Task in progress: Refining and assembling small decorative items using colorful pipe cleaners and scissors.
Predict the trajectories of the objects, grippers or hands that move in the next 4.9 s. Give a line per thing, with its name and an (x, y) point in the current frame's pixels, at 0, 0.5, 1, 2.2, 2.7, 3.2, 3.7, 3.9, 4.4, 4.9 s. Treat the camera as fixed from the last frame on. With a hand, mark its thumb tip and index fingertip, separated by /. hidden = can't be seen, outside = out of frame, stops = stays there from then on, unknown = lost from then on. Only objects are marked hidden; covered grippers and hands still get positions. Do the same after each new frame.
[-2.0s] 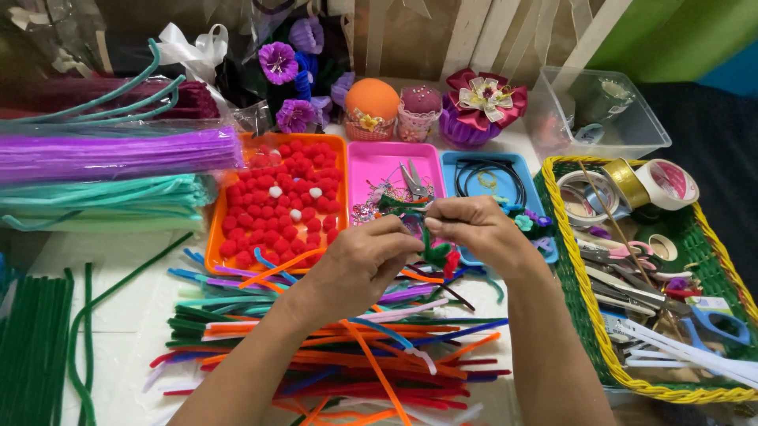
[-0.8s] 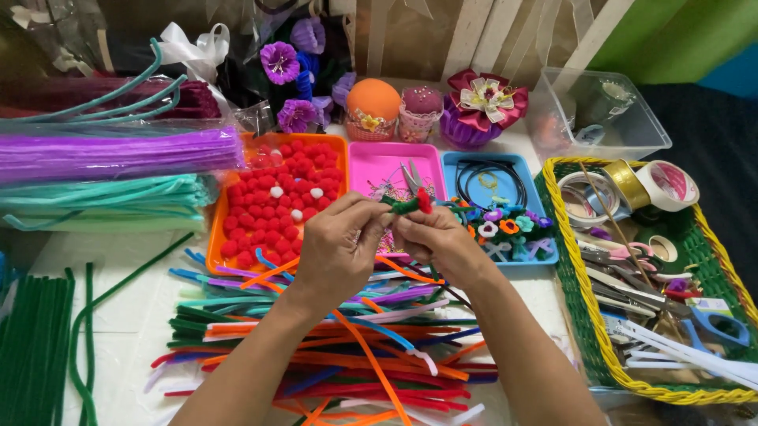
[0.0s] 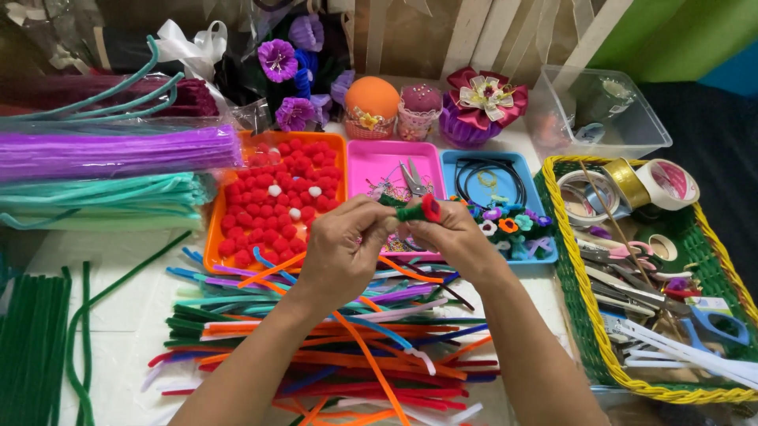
red pipe cleaner flower: (420, 211) (415, 206) (411, 201) (382, 203) (376, 197) (372, 204) (376, 204) (380, 200) (390, 224) (399, 235)
left hand: (394, 219)/(400, 225) (386, 241)/(388, 254) (383, 212)/(392, 216) (392, 223)/(388, 215) (387, 223)/(394, 209) (389, 230)/(385, 218) (395, 227)/(396, 214) (390, 222)/(388, 212) (392, 243)/(397, 233) (389, 246)/(394, 239)
right hand: (406, 223)/(402, 236) (406, 246)/(393, 252) (403, 227)/(391, 239) (392, 234)/(379, 251) (393, 230)/(383, 251) (388, 234)/(378, 253) (386, 230)/(388, 254) (384, 231)/(387, 257) (412, 210)/(397, 213) (407, 231)/(396, 244)

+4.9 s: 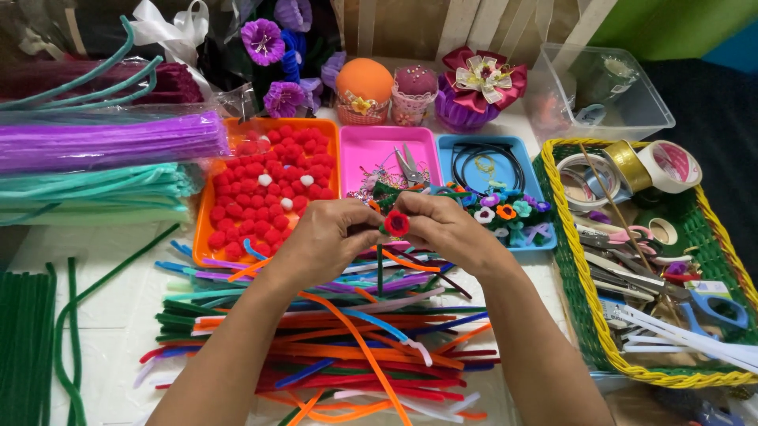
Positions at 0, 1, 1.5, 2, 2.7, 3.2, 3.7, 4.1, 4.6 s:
red pipe cleaner flower: (394, 225) (355, 188) (351, 185) (353, 186) (347, 175) (343, 182) (359, 194) (355, 195) (342, 185)
orange pipe cleaner flower: (379, 200) (379, 200) (379, 200) (379, 200) (388, 165) (361, 174) (380, 192) (373, 185) (369, 173)
white pipe cleaner flower: hidden hidden hidden hidden (361, 155) (356, 156) (393, 179) (399, 175) (406, 176)
left hand: (384, 236)/(389, 230) (357, 209)/(358, 202) (357, 204)/(361, 196) (360, 203)/(365, 194) (373, 189)/(375, 180) (369, 194)/(373, 186) (379, 214)/(387, 208) (377, 215)/(381, 203) (370, 202)/(366, 185)
right hand: (402, 221)/(391, 234) (408, 188)/(399, 181) (411, 201)/(411, 195) (407, 198)/(405, 193) (392, 195)/(384, 188) (379, 198)/(373, 196) (387, 202)/(383, 189) (395, 198)/(384, 185) (393, 199)/(387, 180)

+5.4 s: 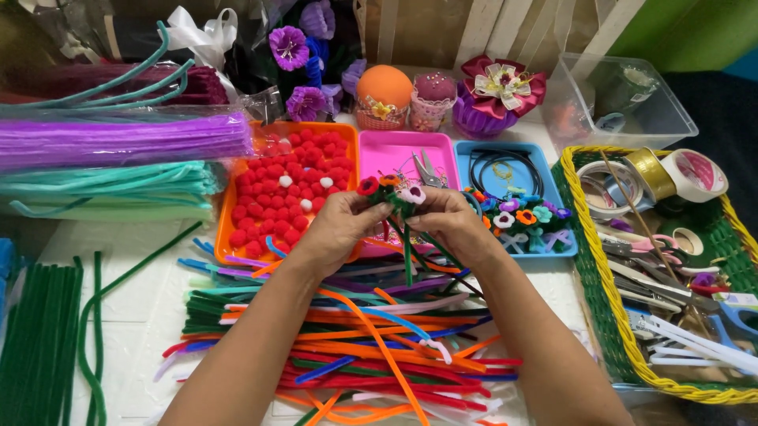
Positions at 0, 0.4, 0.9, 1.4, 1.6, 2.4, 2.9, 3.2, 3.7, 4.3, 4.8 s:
red pipe cleaner flower: (372, 191) (364, 196) (356, 197) (358, 194) (358, 195) (358, 195) (351, 196) (352, 198) (354, 197) (368, 206) (377, 218)
orange pipe cleaner flower: (388, 186) (381, 189) (385, 183) (391, 179) (392, 180) (398, 175) (389, 172) (395, 174) (391, 176) (404, 186) (412, 206)
white pipe cleaner flower: (411, 196) (415, 196) (415, 196) (422, 193) (420, 199) (429, 195) (442, 187) (445, 182) (441, 183) (437, 175) (452, 182)
left hand: (393, 207)/(395, 197) (388, 211)/(391, 203) (403, 204)/(397, 195) (401, 201)/(397, 192) (402, 204)/(395, 196) (402, 196)/(393, 186) (387, 187)/(390, 187) (386, 191)/(388, 191) (394, 197)/(390, 192) (409, 206)/(404, 198) (417, 229)/(410, 218)
right hand: (411, 223)/(400, 205) (413, 221)/(403, 210) (414, 223)/(405, 205) (414, 219)/(405, 201) (411, 223)/(405, 203) (419, 218)/(422, 202) (427, 211)/(427, 197) (431, 208)/(431, 195) (432, 207)/(427, 190) (422, 200)/(424, 184) (432, 206)/(436, 194)

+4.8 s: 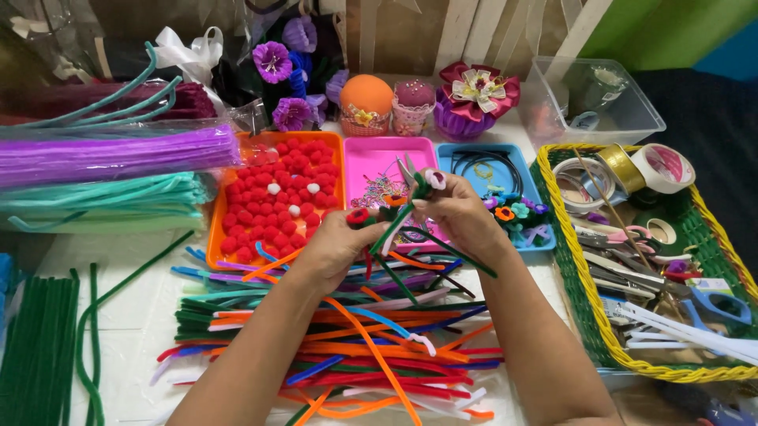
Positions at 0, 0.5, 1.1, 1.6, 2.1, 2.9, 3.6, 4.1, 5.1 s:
red pipe cleaner flower: (361, 218) (347, 236) (364, 231) (346, 229) (352, 222) (343, 212) (342, 212) (338, 218) (319, 208)
orange pipe cleaner flower: (392, 205) (372, 226) (430, 228) (406, 245) (377, 255) (373, 239) stops
white pipe cleaner flower: (431, 181) (398, 202) (459, 211) (426, 226) (400, 232) hidden hidden hidden hidden
blue-handled scissors: (410, 176) (410, 176) (410, 176) (410, 176) (410, 176) (416, 191) (416, 180) (438, 173) (407, 318)
left hand: (399, 226)/(393, 217) (384, 240)/(378, 222) (375, 247)/(375, 213) (354, 245)/(366, 219) (357, 241)/(359, 218) (344, 230)/(344, 208) (347, 232)/(345, 207) (353, 233)/(348, 211) (337, 221)/(321, 197)
right hand: (413, 204)/(417, 193) (402, 230)/(392, 214) (444, 235)/(446, 234) (424, 249)/(421, 248) (394, 254)/(389, 250) (425, 211)/(441, 201) (424, 207)/(432, 184) (448, 208)/(472, 179) (417, 329)/(431, 334)

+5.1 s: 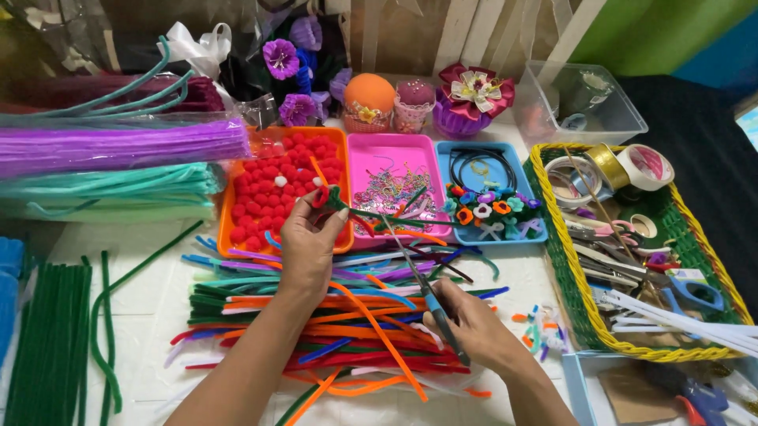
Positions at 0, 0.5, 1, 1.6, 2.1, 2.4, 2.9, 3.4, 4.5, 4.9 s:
red pipe cleaner flower: (328, 199) (338, 208) (376, 228) (385, 234) (384, 233) (379, 230) (344, 213) (337, 200) (330, 196) (330, 197)
blue-handled scissors: (424, 288) (418, 293) (420, 283) (418, 288) (414, 286) (410, 282) (424, 252) (449, 244) (447, 271) (447, 271)
left hand: (345, 210)/(329, 188) (355, 219)/(341, 198) (393, 243)/(383, 221) (401, 255)/(391, 230) (399, 252)/(388, 229) (392, 248)/(382, 227) (363, 226)/(345, 204) (349, 215)/(324, 188) (345, 211)/(323, 188) (344, 211)/(322, 187)
right hand: (421, 312)/(434, 316) (416, 319)/(415, 311) (419, 305)/(415, 307) (411, 304)/(419, 319) (408, 302)/(418, 324) (403, 300)/(416, 317) (428, 274)/(414, 286) (446, 273)/(475, 271) unknown

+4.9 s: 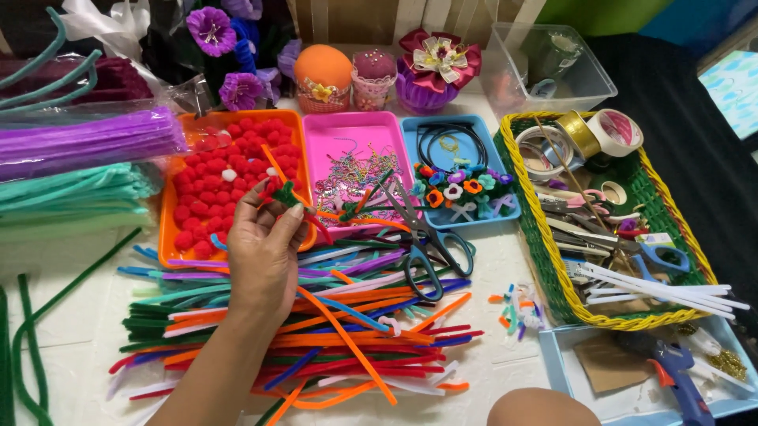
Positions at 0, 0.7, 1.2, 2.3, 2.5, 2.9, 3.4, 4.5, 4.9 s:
red pipe cleaner flower: (282, 193) (292, 195) (319, 192) (326, 167) (316, 167) (312, 168) (320, 174) (325, 158) (328, 159)
orange pipe cleaner flower: (347, 211) (347, 211) (355, 208) (358, 142) (332, 163) (329, 168) (341, 155) (346, 154) (350, 156)
left hand: (298, 208)/(272, 183) (310, 212)/(293, 188) (334, 213)/(329, 198) (344, 192)/(343, 176) (343, 190)/(338, 175) (341, 191)/(338, 176) (352, 191)/(349, 176) (345, 190)/(349, 172) (346, 192)/(349, 172)
right hand: outside/(707, 389) (360, 204)/(373, 206) (370, 192)/(376, 203) (390, 166)/(374, 169) (372, 179)/(362, 179) (361, 185)/(352, 188) (363, 181)/(356, 185) (351, 194)/(344, 201) (353, 198)/(345, 208)

